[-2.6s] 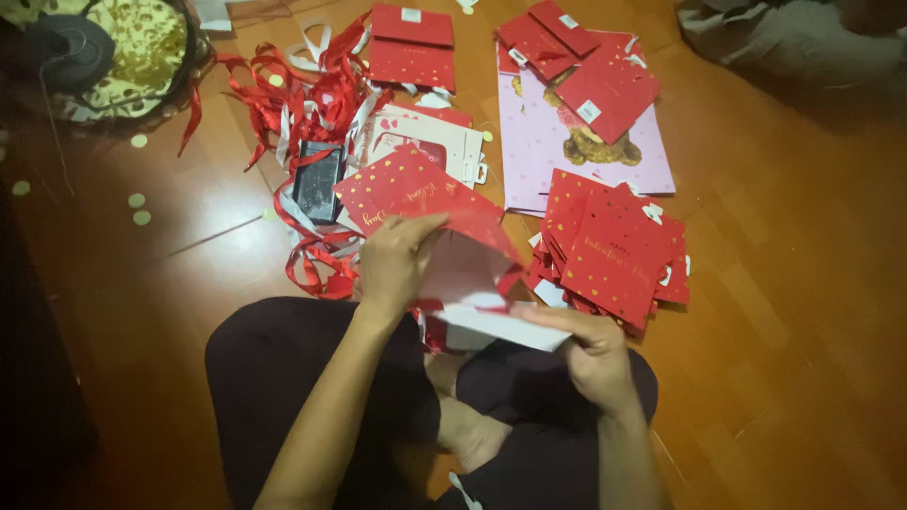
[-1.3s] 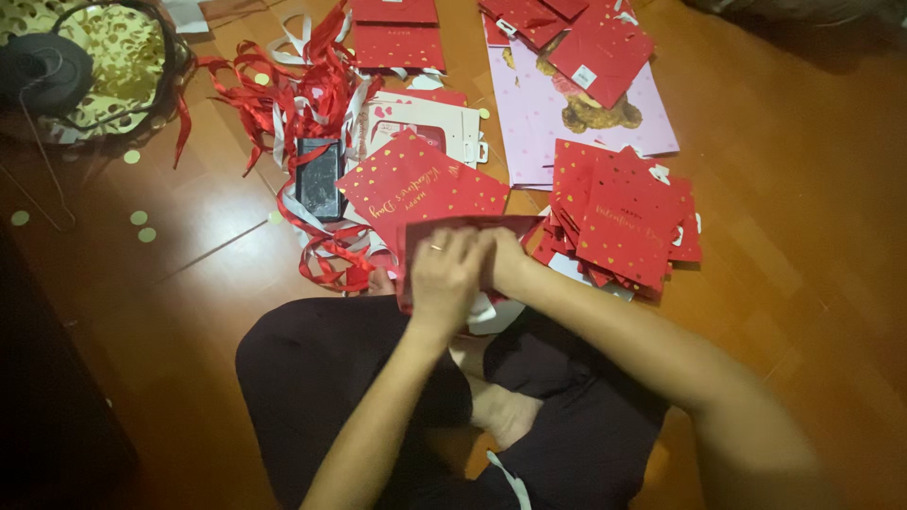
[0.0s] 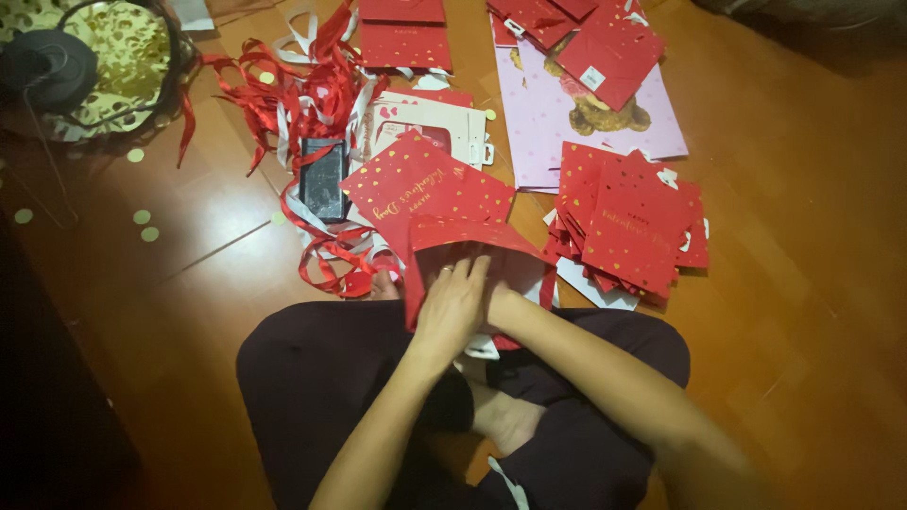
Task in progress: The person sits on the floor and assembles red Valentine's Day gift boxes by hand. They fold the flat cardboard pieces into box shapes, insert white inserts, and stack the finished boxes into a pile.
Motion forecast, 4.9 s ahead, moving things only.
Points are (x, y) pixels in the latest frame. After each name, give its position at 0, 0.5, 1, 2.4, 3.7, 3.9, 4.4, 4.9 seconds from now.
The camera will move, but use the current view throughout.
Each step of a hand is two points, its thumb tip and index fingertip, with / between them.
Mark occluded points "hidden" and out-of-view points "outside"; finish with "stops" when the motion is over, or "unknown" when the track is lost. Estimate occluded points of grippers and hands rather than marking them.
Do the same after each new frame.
red Valentine's gift bag with gold hearts: (475, 269) (479, 280) (490, 268) (475, 224) (505, 202) (509, 201) (477, 217) (451, 215)
left hand: (481, 289)/(483, 256) (492, 267)/(491, 255) (486, 268)/(485, 251) (453, 238)/(431, 246) (456, 254)/(469, 247) (456, 249)/(465, 248) (473, 226)/(427, 190) (524, 277)/(511, 228)
right hand: (456, 310)/(447, 292) (514, 309)/(508, 292) (517, 288)/(521, 263) (503, 246)/(518, 234) (539, 226)/(538, 212) (544, 227)/(547, 210) (519, 238)/(528, 222) (519, 252)/(521, 245)

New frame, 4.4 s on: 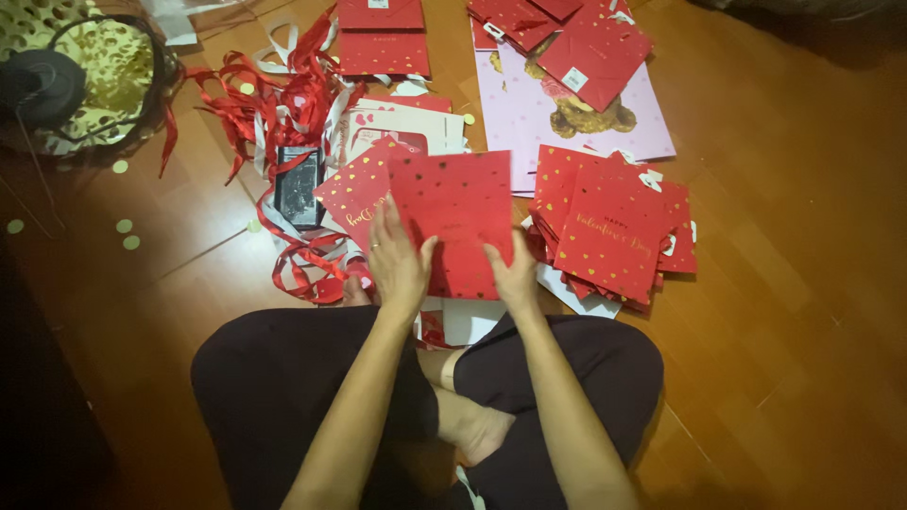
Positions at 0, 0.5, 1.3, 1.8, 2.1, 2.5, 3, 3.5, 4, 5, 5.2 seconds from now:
red Valentine's gift bag with gold hearts: (453, 224) (421, 222) (505, 184) (602, 231) stops
red Valentine's gift bag with gold hearts: (359, 194) (359, 194) (359, 194) (359, 194) (359, 194) (359, 194) (407, 208) (478, 228) (494, 255) (475, 250) (426, 269)
left hand: (436, 235)/(387, 198) (478, 291)/(464, 241) (488, 267)/(470, 225) (439, 254)/(415, 217) (429, 254)/(416, 226) (431, 255)/(425, 231) (430, 246)/(431, 239) (485, 259)/(487, 256) (461, 259)/(473, 247) (455, 292)/(440, 227) (467, 300)/(486, 247)
right hand: (487, 248)/(499, 231) (477, 264)/(482, 256) (561, 225)/(580, 208) (491, 244)/(500, 217) (439, 293)/(431, 260) (444, 302)/(435, 266) (449, 268)/(443, 245) (433, 264)/(433, 252) (427, 286)/(423, 282) (473, 243)/(469, 239) (429, 282)/(421, 280)

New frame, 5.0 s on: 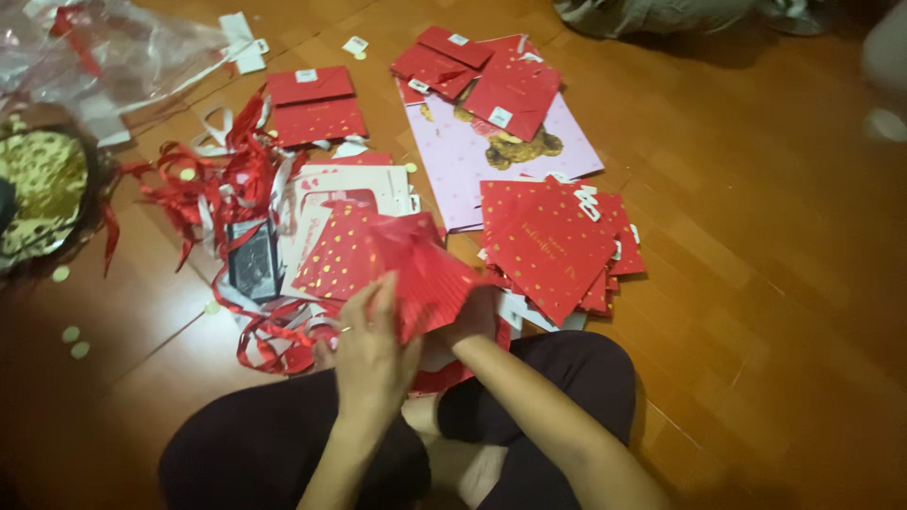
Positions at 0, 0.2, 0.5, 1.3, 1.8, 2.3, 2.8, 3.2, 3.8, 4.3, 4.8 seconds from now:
red Valentine's gift bag with gold hearts: (422, 290) (388, 313) (393, 321) (424, 324) (427, 321) (421, 310) (396, 316) (392, 313) (390, 305) (409, 306) (413, 312)
white cardboard insert: hidden hidden hidden hidden hidden (453, 316) (534, 250) (534, 250) (534, 250) (534, 248) (452, 290)
left hand: (416, 334)/(390, 275) (429, 339)/(435, 286) (403, 329)/(412, 293) (368, 303)/(382, 283) (393, 304)/(404, 286) (360, 296)/(365, 279) (342, 290)/(342, 276) (338, 294)/(340, 277) (341, 293)/(338, 282) (374, 302)/(376, 277) (379, 297)/(385, 281)
right hand: (430, 284)/(426, 282) (394, 330)/(386, 330) (384, 342)/(378, 343) (408, 315)/(408, 312) (422, 326)/(423, 324) (488, 333)/(483, 329) (486, 312)/(494, 294) (447, 359)/(444, 326) (459, 303)/(463, 278) (521, 267)/(567, 269) (474, 272)/(465, 278)

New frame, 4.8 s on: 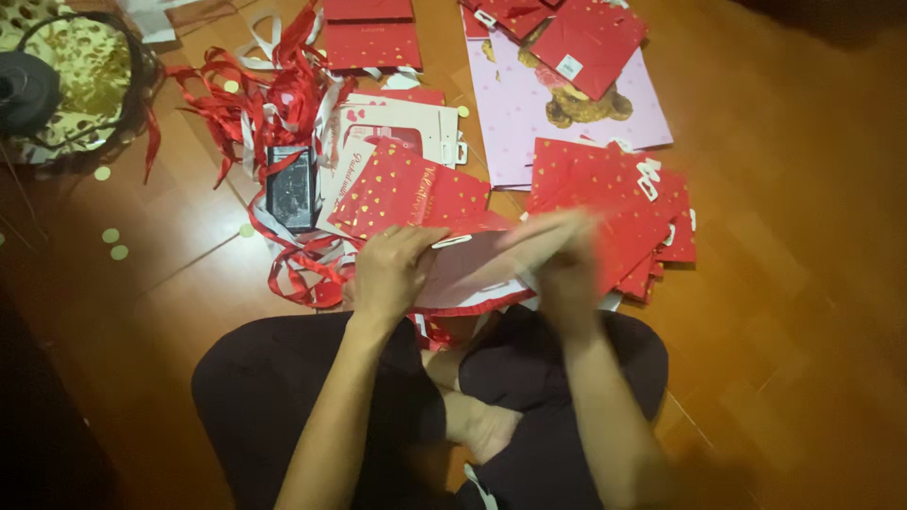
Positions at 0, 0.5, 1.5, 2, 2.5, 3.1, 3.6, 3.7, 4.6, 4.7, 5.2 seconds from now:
red Valentine's gift bag with gold hearts: (465, 269) (468, 280) (463, 290) (494, 241) (473, 232) (435, 236) (458, 230) (462, 223) (587, 208) stops
white cardboard insert: (517, 255) (463, 288) (476, 268) (484, 255) hidden hidden hidden hidden hidden hidden hidden
left hand: (433, 248)/(442, 232) (411, 266)/(412, 240) (414, 257)/(408, 228) (439, 248)/(408, 207) (447, 250)/(416, 203) (411, 256)/(380, 246) (503, 310)/(485, 243) (503, 305)/(492, 241) (467, 283)/(468, 247) (466, 280)/(462, 247) (472, 283)/(453, 235)
right hand: (540, 239)/(529, 243) (520, 282)/(521, 281) (421, 276)/(423, 261) (517, 300)/(585, 245) (497, 265)/(526, 244) (480, 262)/(485, 245) (493, 253)/(507, 222) (501, 253)/(513, 224) (469, 266)/(462, 250) (458, 265)/(453, 249) (474, 257)/(498, 229)

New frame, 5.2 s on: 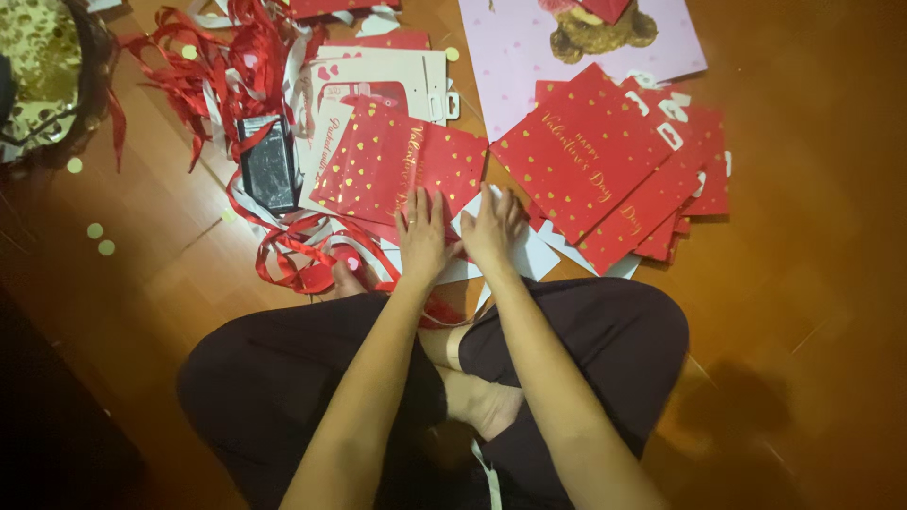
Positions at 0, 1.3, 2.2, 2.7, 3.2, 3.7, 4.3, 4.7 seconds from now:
red Valentine's gift bag with gold hearts: (400, 171) (400, 171) (443, 200) (449, 201) (441, 191) (484, 227) (471, 205) (440, 202)
left hand: (461, 243)/(436, 193) (468, 189)/(453, 172) (429, 201)/(435, 197) (443, 212)/(438, 198) (463, 243)/(461, 229) (497, 309)/(504, 290) (435, 291)/(419, 254) (409, 273)/(380, 240)
right hand: (462, 215)/(486, 183) (452, 219)/(473, 182) (439, 227)/(450, 195) (465, 218)/(475, 186) (476, 225)/(474, 211) (474, 218)/(475, 202) (427, 197)/(426, 174) (411, 198)/(408, 170)

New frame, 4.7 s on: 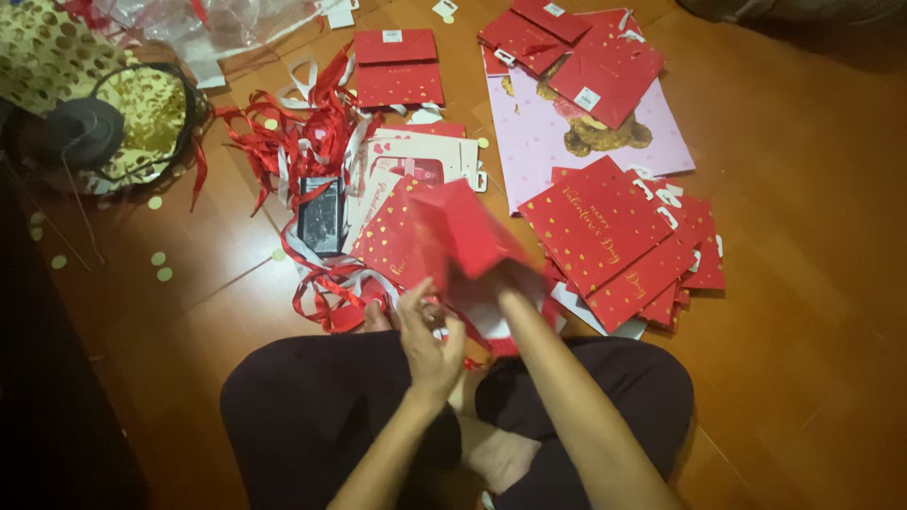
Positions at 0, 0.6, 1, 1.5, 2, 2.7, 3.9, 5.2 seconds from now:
red Valentine's gift bag with gold hearts: (475, 255) (432, 253) (455, 268) (455, 261) (411, 235) (482, 261) (484, 273) (474, 248)
white cardboard insert: (546, 309) (546, 309) (546, 309) (546, 309) (511, 283) (489, 289) hidden hidden
left hand: (450, 311)/(429, 279) (403, 241)/(412, 216) (406, 259)/(429, 228) (424, 262)/(431, 235) (374, 256)/(348, 228) (421, 281)/(444, 238) (422, 271)/(442, 234) (427, 263)/(421, 248)
right hand: (449, 249)/(449, 226) (516, 263)/(517, 256) (488, 324)/(502, 272) (493, 333)/(512, 275) (506, 316)/(538, 262) (471, 321)/(492, 268) (484, 295)/(483, 271) (517, 262)/(519, 244)

